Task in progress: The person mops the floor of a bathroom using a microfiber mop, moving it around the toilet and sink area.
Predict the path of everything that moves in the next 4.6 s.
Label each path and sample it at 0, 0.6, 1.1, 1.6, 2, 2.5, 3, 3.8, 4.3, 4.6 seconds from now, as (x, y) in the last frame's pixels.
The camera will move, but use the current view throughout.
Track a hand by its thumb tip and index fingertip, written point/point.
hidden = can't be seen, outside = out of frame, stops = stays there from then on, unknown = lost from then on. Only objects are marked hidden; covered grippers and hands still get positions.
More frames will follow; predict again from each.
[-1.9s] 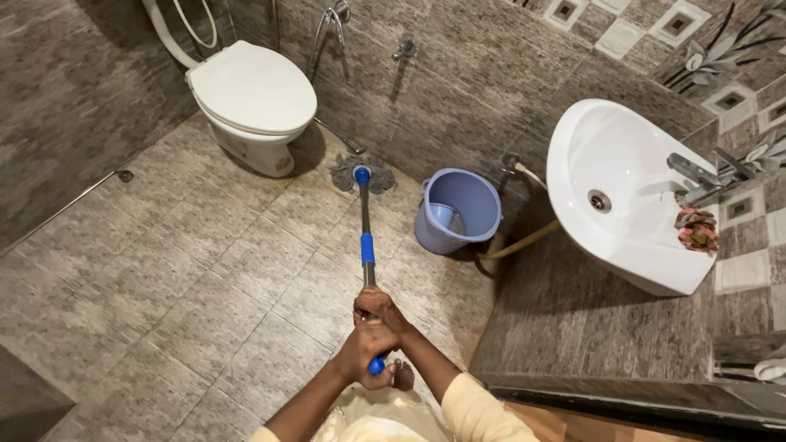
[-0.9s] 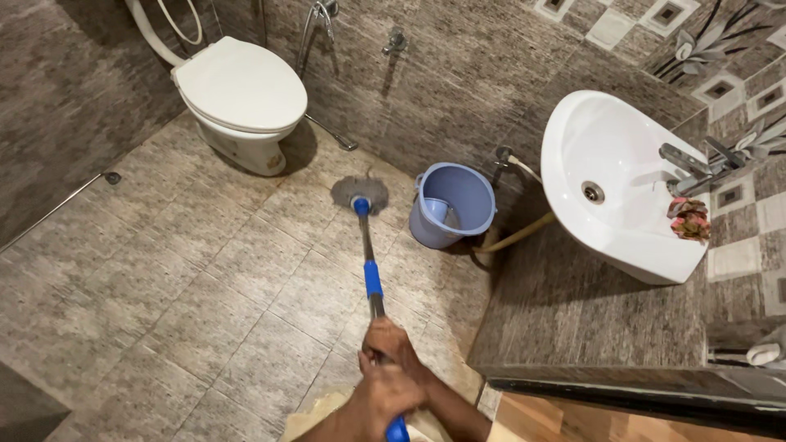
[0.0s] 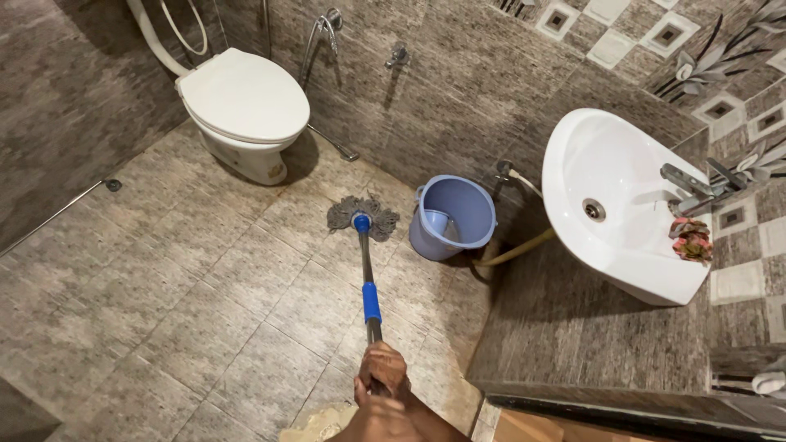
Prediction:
microfiber mop with blue and steel handle: (371, 302) (374, 297) (374, 264) (375, 282) (378, 285) (386, 274) (392, 313) (393, 314) (397, 287) (399, 313)
left hand: outside/(407, 428) outside/(416, 435) (398, 396)/(399, 376) (397, 429)/(392, 408) (405, 438)/(406, 412) (406, 420)/(402, 397) outside outside outside/(423, 412) outside
right hand: (356, 371)/(370, 377) (363, 366)/(375, 374) (362, 328)/(369, 328) (358, 350)/(370, 354) (362, 356)/(370, 357) (369, 336)/(378, 342) (373, 380)/(384, 390) (375, 388)/(383, 395) (384, 347)/(390, 350) (384, 382)/(397, 391)

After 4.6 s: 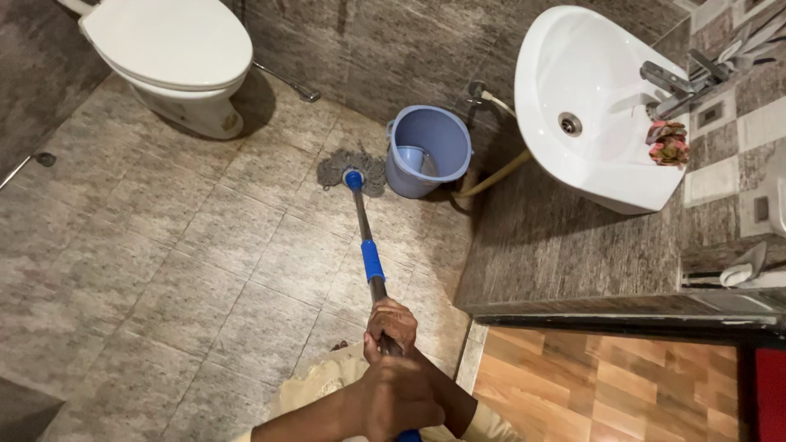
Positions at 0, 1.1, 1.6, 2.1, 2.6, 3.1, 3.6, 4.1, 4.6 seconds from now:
microfiber mop with blue and steel handle: (372, 260) (404, 290) (427, 368) (416, 336) (400, 325) (410, 379) (401, 338) (375, 322) (409, 387)
left hand: (419, 431)/(425, 416) outside/(460, 421) outside outside outside outside outside outside outside
right hand: (366, 329)/(379, 336) (404, 354)/(408, 357) outside (417, 404)/(431, 409) (403, 392)/(412, 395) outside (404, 398)/(417, 399) (378, 392)/(385, 391) outside

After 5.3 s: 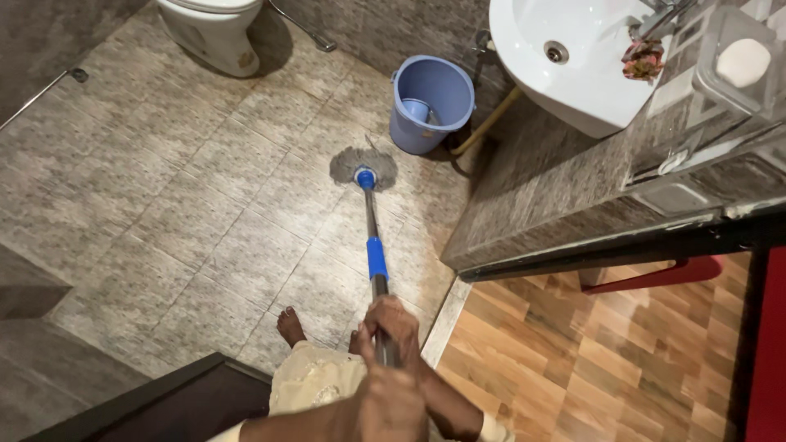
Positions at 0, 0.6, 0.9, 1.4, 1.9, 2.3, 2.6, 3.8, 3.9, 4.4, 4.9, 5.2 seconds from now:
microfiber mop with blue and steel handle: (377, 258) (381, 236) (381, 268) (397, 266) (412, 243) (423, 277) (437, 261) (465, 238) (466, 252) (478, 225) (469, 270) (470, 225)
left hand: outside/(400, 422) (410, 411)/(390, 391) (369, 439)/outside outside/(392, 441) (400, 409)/(393, 388) outside outside/(404, 429) (448, 382)/(436, 362) (445, 410)/(434, 386) (456, 348)/(459, 327) (458, 423)/(450, 414) (446, 340)/(444, 324)
right hand: (364, 320)/(373, 329) (369, 295)/(373, 301) (355, 326)/(367, 339) (374, 328)/(378, 336) (384, 284)/(391, 295) (391, 334)/(399, 344) (406, 313)/(413, 328) (423, 295)/(431, 296) (423, 314)/(433, 315) (439, 280)/(448, 280) (430, 320)/(440, 331) (430, 268)/(439, 270)

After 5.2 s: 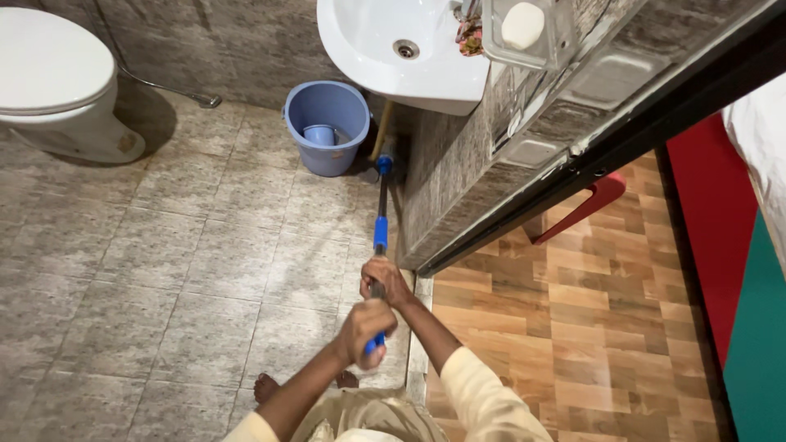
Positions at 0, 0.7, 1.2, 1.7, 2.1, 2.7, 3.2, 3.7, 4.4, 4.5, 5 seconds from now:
microfiber mop with blue and steel handle: (381, 233) (385, 257) (386, 283) (380, 224) (387, 254) (385, 252) (385, 238) (383, 298) (383, 313) (383, 312) (383, 283)
left hand: (388, 356)/(384, 340) (393, 409)/(396, 386) (436, 436)/(435, 427) (386, 340)/(390, 324) (408, 411)/(409, 391) (411, 402)/(403, 388) (406, 369)/(410, 350) outside outside outside outside/(424, 437)
right hand: (365, 286)/(373, 285) (371, 313)/(378, 316) (375, 342)/(383, 351) (372, 272)/(372, 274) (374, 307)/(380, 310) (377, 309)/(379, 312) (374, 288)/(379, 289) (366, 343)/(378, 355) (360, 364)/(374, 375) (366, 361)/(380, 373) (366, 332)/(376, 332)

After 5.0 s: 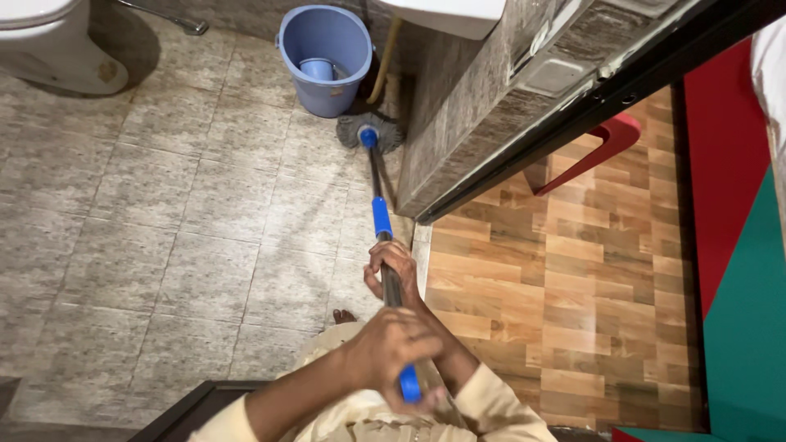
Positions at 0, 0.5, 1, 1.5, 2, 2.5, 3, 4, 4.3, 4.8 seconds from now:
microfiber mop with blue and steel handle: (382, 217) (358, 249) (321, 259) (322, 207) (365, 219) (367, 234) (320, 215) (316, 246) (295, 246) (163, 196)
left hand: (430, 392)/(420, 363) (421, 440)/(427, 425) outside/(401, 438) (422, 349)/(410, 325) (533, 308)/(506, 305) (533, 306)/(519, 307) (474, 258)/(456, 257) (475, 262)/(455, 270) (447, 257)/(427, 271) (305, 209)/(298, 220)
right hand: (364, 269)/(374, 269) (353, 307)/(365, 307) (319, 313)/(334, 317) (338, 257)/(344, 255) (385, 261)/(395, 255) (391, 271)/(399, 263) (349, 242)/(358, 239) (376, 273)/(370, 271) (363, 293)/(372, 278) (255, 236)/(256, 227)

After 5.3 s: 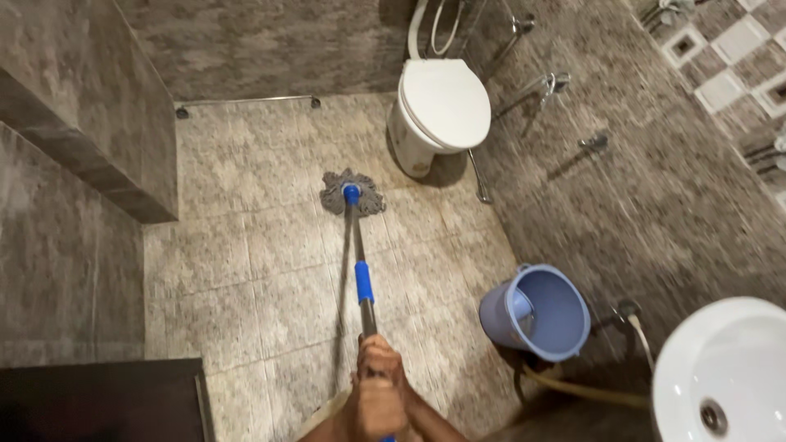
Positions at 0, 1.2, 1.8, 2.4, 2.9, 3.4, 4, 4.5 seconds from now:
microfiber mop with blue and steel handle: (364, 281) (385, 159) (388, 170) (405, 197) (404, 199) (387, 156) (385, 186) (399, 210)
left hand: (410, 416)/(400, 409) (426, 246)/(409, 240) (424, 254)/(413, 251) (464, 285)/(454, 287) (458, 293)/(447, 289) (423, 235)/(416, 236) (429, 279)/(421, 277) (478, 311)/(467, 311)
right hand: (353, 367)/(365, 369) (390, 215)/(390, 219) (385, 229)/(391, 232) (403, 248)/(408, 256) (405, 267)/(412, 264) (390, 237)/(400, 233) (385, 253)/(394, 249) (404, 278)/(421, 277)

